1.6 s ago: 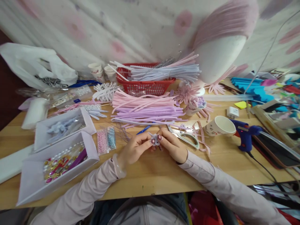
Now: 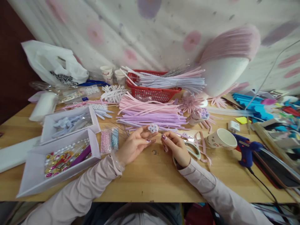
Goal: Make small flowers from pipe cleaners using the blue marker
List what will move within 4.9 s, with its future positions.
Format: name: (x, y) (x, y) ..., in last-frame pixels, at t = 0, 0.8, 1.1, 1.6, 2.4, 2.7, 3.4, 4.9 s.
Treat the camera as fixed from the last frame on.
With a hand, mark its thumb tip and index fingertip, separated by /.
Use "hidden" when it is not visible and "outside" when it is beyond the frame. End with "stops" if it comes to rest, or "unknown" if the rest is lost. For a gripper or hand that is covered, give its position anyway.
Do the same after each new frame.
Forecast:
small pale blue pipe cleaner flower: (153, 128) (157, 133) (155, 142) (157, 140) (157, 141) (158, 141) (156, 140) (158, 142)
left hand: (150, 143)/(152, 127) (153, 136)/(158, 132) (155, 137)/(160, 134) (154, 135)/(159, 136) (157, 137)/(162, 137) (157, 137)/(162, 135) (152, 133)/(161, 135) (160, 143)/(158, 134)
right hand: (163, 136)/(163, 141) (165, 134)/(161, 142) (156, 143)/(155, 146) (159, 140)/(158, 147) (159, 141)/(157, 147) (159, 141)/(158, 147) (158, 143)/(155, 147) (161, 140)/(161, 149)

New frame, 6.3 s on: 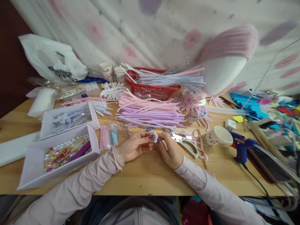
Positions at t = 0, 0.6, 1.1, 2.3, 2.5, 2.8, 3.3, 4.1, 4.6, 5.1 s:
small pale blue pipe cleaner flower: (154, 137) (157, 142) (150, 148) (147, 148) (143, 146) (141, 144) (140, 145) (140, 147) (141, 147) (143, 147)
scissors with pale green handles: (186, 143) (186, 143) (186, 143) (177, 147) (182, 151) (192, 160) (168, 162) (153, 161) (155, 162) (154, 163)
left hand: (155, 138)/(154, 137) (155, 144)/(153, 142) (151, 149)/(151, 146) (141, 151)/(147, 156) (139, 149)/(141, 149) (135, 146)/(141, 147) (136, 147)/(138, 149) (134, 152)/(141, 158) (136, 155)/(139, 154) (138, 156)/(141, 155)
right hand: (159, 142)/(154, 138) (161, 141)/(159, 144) (158, 151)/(151, 150) (178, 149)/(180, 150) unknown

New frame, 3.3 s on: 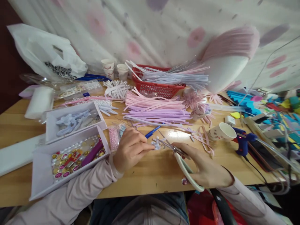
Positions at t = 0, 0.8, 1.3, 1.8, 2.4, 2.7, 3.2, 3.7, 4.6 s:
small pale blue pipe cleaner flower: (156, 144) (155, 146) (156, 146) (159, 146) (162, 147) (163, 147) (162, 146) (156, 138) (167, 124)
scissors with pale green handles: (180, 159) (166, 159) (168, 160) (168, 162) (170, 164) (170, 166) (170, 159) (188, 151) (187, 153)
left hand: (152, 146)/(154, 149) (149, 152)/(157, 158) (152, 154)/(156, 153) (155, 156)/(158, 155) (156, 157)/(160, 156) (158, 159)/(162, 158) (159, 156)/(162, 156) (151, 141)/(154, 141) (163, 122)/(164, 122)
right hand: (179, 181)/(171, 147) (162, 171)/(160, 155) (167, 166)/(166, 163) (168, 168)/(164, 161) (168, 168)/(166, 161) (165, 170)/(167, 159) (169, 161)/(166, 159) (184, 155)/(185, 146) (172, 124)/(172, 130)

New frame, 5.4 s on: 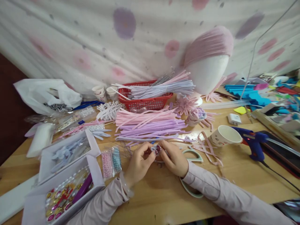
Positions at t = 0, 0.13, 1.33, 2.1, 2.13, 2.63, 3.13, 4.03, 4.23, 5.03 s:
left hand: (156, 151)/(158, 152) (156, 151)/(158, 153) (153, 152)/(155, 155) (155, 158)/(159, 156) (155, 158)/(159, 157) (153, 158)/(158, 157) (153, 159)/(157, 157) (150, 155)/(155, 152) (150, 154)/(150, 155) (140, 140)/(143, 140)
right hand: (160, 149)/(161, 155) (160, 148)/(161, 154) (157, 149)/(159, 154) (209, 107)/(213, 111) (209, 107)/(212, 110) (210, 108)/(212, 106) unknown

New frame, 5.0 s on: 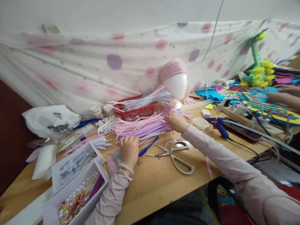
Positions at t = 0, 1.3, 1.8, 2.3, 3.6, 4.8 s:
long pale blue pipe cleaner: hidden (151, 157) (151, 157) (151, 157) hidden (140, 137)
left hand: (138, 141)/(141, 141) (108, 133)/(113, 131) (133, 137)/(136, 140) (121, 140)/(122, 139) (136, 134)/(130, 125) (131, 137)/(127, 140)
right hand: (168, 122)/(166, 123) (182, 107)/(176, 104) (156, 129)/(153, 132) (168, 122)/(168, 126) (159, 126)/(156, 127) (181, 123)/(170, 120)

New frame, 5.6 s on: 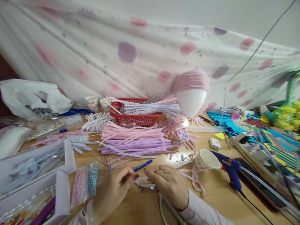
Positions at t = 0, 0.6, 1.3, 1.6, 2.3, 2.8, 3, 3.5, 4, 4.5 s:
blue marker: (142, 166) (142, 166) (142, 166) (142, 166) (155, 186) (145, 188) (146, 193) (141, 175) (138, 165) (137, 161)
long pale blue pipe cleaner: (126, 154) (126, 154) (126, 154) (139, 162) (143, 183) (124, 186) (123, 198) (128, 178) (131, 170) (132, 165)
left hand: (136, 174)/(134, 183) (138, 171)/(133, 181) (137, 175)/(134, 188) (130, 168)/(129, 170) (135, 182)/(145, 178) (132, 203)/(138, 193) (120, 184)/(133, 217) (135, 204)/(136, 189) (133, 175)/(134, 173) (132, 174)/(132, 165)
right hand: (152, 177)/(146, 174) (155, 177)/(147, 172) (155, 177)/(148, 176) (160, 164)/(155, 159) (148, 176)/(145, 179) (136, 176)/(138, 177) (134, 183)/(138, 179) (133, 172)/(133, 171) unknown

